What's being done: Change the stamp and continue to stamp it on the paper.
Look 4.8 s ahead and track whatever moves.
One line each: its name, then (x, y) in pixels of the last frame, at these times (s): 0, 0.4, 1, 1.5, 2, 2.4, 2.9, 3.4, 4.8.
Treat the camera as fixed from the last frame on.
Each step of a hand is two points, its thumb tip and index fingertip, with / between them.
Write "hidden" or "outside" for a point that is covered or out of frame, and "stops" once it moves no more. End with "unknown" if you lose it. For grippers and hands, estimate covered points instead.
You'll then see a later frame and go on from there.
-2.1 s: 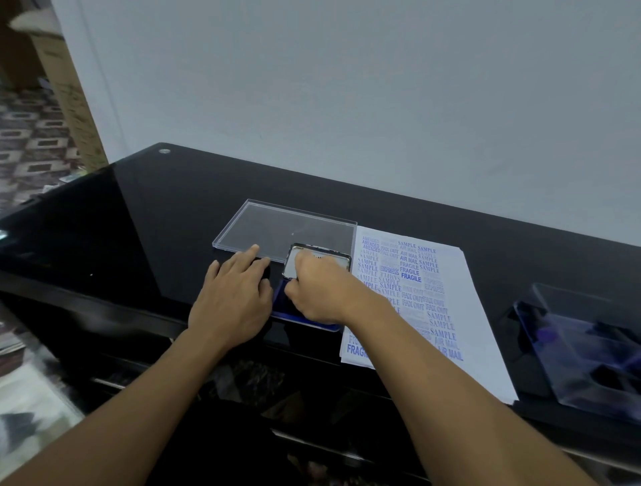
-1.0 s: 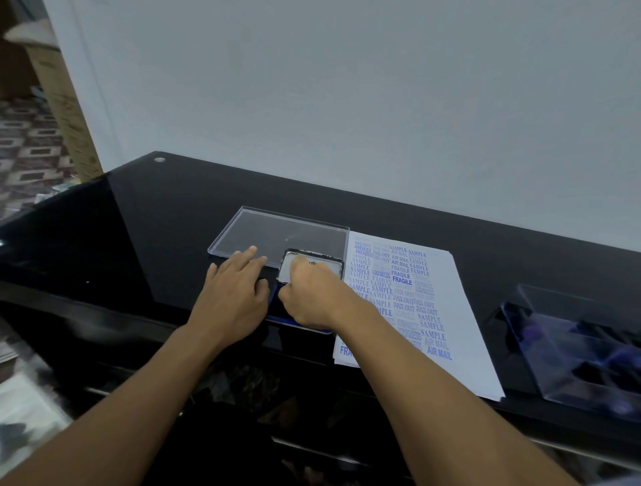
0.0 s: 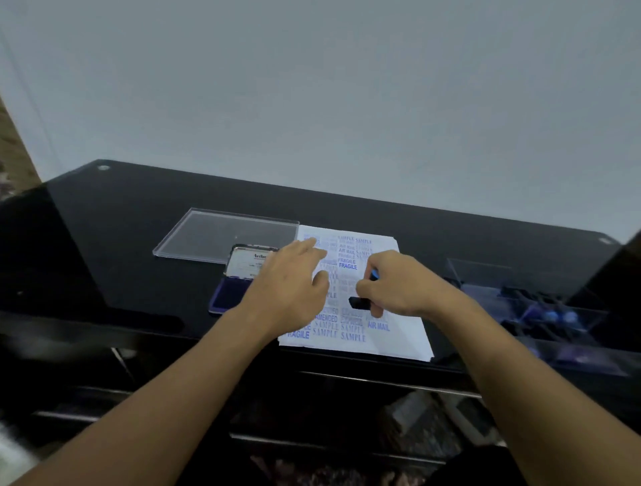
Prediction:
rubber stamp with light blue handle: (367, 293) (391, 315) (377, 327) (372, 331) stops
left hand: (323, 266)/(324, 243) (350, 298)/(357, 280) (348, 307)/(355, 284) stops
right hand: (361, 286)/(367, 290) (387, 304)/(400, 310) (375, 308)/(387, 312) (375, 311)/(384, 312) (376, 314)/(385, 316) (376, 312)/(386, 314) (379, 314)/(386, 314) (376, 314)/(383, 314) (377, 311)/(384, 309)

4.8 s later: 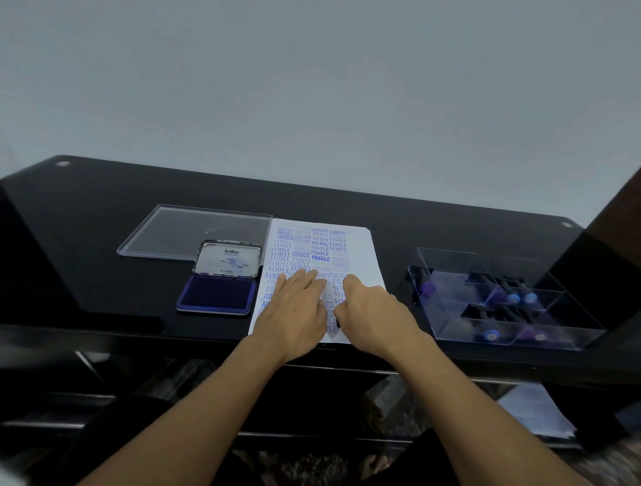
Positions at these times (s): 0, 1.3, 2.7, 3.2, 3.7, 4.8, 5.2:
rubber stamp with light blue handle: (339, 322) (374, 270) (468, 260) (442, 275) (447, 286) stops
left hand: (316, 297)/(323, 278) (301, 263)/(306, 243) (413, 264)/(414, 243) (433, 271)/(429, 247) (433, 272)/(429, 252) (465, 297)/(456, 273) (466, 297)/(455, 273)
right hand: (345, 300)/(351, 298) (371, 257)/(379, 265) (482, 245)/(478, 253) (451, 262)/(455, 264) (447, 272)/(450, 276) (481, 305)/(482, 322) (479, 309)/(487, 326)

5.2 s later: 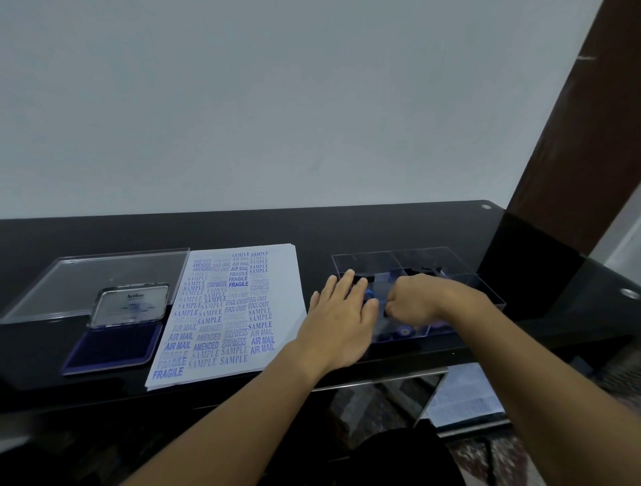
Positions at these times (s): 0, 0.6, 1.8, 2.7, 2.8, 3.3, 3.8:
rubber stamp with dark blue handle: (404, 328) (399, 300) (168, 287) (89, 316) (84, 319) (70, 336) hidden
left hand: (372, 298)/(365, 275) (347, 286)/(338, 258) (78, 308)/(79, 282) (48, 339)/(54, 313) (49, 341)/(53, 315) stops
right hand: (390, 307)/(401, 323) (395, 285)/(394, 290) (157, 275)/(175, 277) (80, 314)/(87, 320) (72, 322)/(81, 325) (65, 334)/(77, 327) (69, 333)/(82, 325)

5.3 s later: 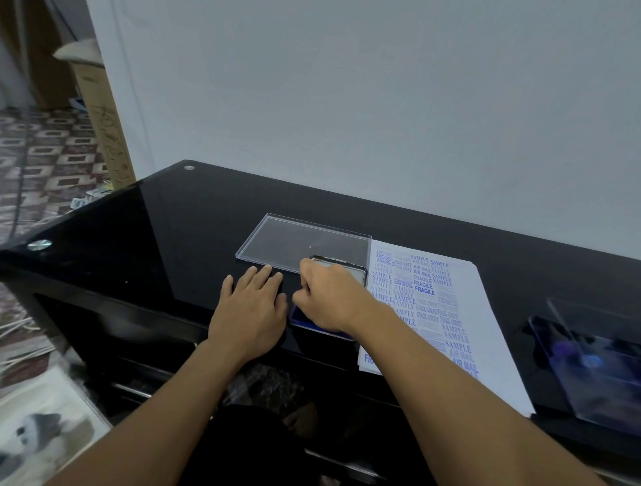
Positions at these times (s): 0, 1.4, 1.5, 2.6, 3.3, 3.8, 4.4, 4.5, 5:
rubber stamp with dark blue handle: hidden hidden hidden hidden (378, 277) (479, 330) (484, 370) (483, 370) (478, 374)
left hand: (281, 291)/(280, 268) (281, 291)/(279, 268) (280, 290)/(280, 270) (281, 291)/(280, 271) (305, 275)/(305, 250) (411, 312)/(408, 286) (433, 350)/(435, 326) stops
right hand: (301, 289)/(308, 285) (301, 289)/(309, 284) (303, 290)/(311, 286) (302, 288)/(309, 285) (379, 267)/(384, 271) (478, 317)/(488, 323) (475, 356)/(493, 368) (474, 358)/(493, 369) (469, 363)/(489, 376)

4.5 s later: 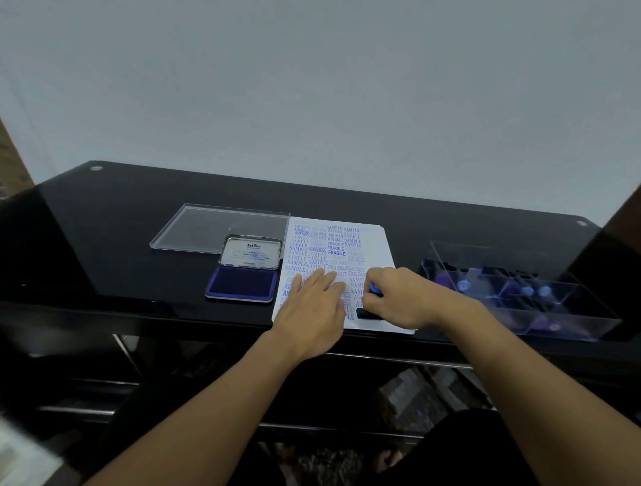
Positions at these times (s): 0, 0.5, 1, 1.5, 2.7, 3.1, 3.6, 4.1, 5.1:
rubber stamp with dark blue handle: (371, 303) (368, 307) (367, 309) (367, 309) (366, 310) (366, 310) (383, 272) (385, 271) (339, 251)
left hand: (338, 297)/(342, 279) (338, 298)/(343, 279) (338, 298)/(343, 279) (338, 297)/(343, 279) (338, 298)/(344, 279) (339, 297)/(344, 280) (331, 273)/(334, 255) (328, 270)/(331, 250) (250, 244)/(255, 226)
right hand: (364, 295)/(377, 300) (362, 300)/(375, 306) (362, 302)/(374, 306) (361, 304)/(374, 307) (362, 304)/(371, 304) (362, 306)/(372, 305) (377, 267)/(385, 269) (382, 256)/(388, 268) (337, 245)/(341, 245)

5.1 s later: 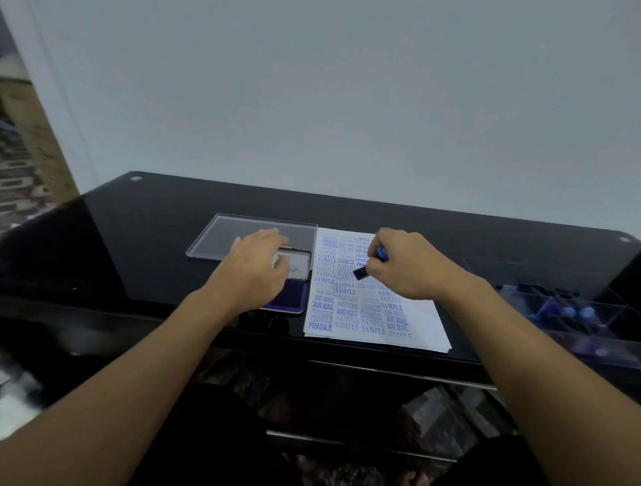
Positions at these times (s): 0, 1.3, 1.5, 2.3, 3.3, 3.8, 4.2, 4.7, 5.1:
rubber stamp with dark blue handle: (371, 265) (259, 265) (260, 268) hidden hidden hidden hidden hidden hidden
left hand: (283, 256)/(287, 237) (228, 278)/(229, 261) (228, 279)/(229, 261) (228, 279)/(230, 265) stops
right hand: (369, 258)/(373, 259) (250, 259)/(269, 264) (248, 261)/(267, 266) (252, 258)/(263, 261) stops

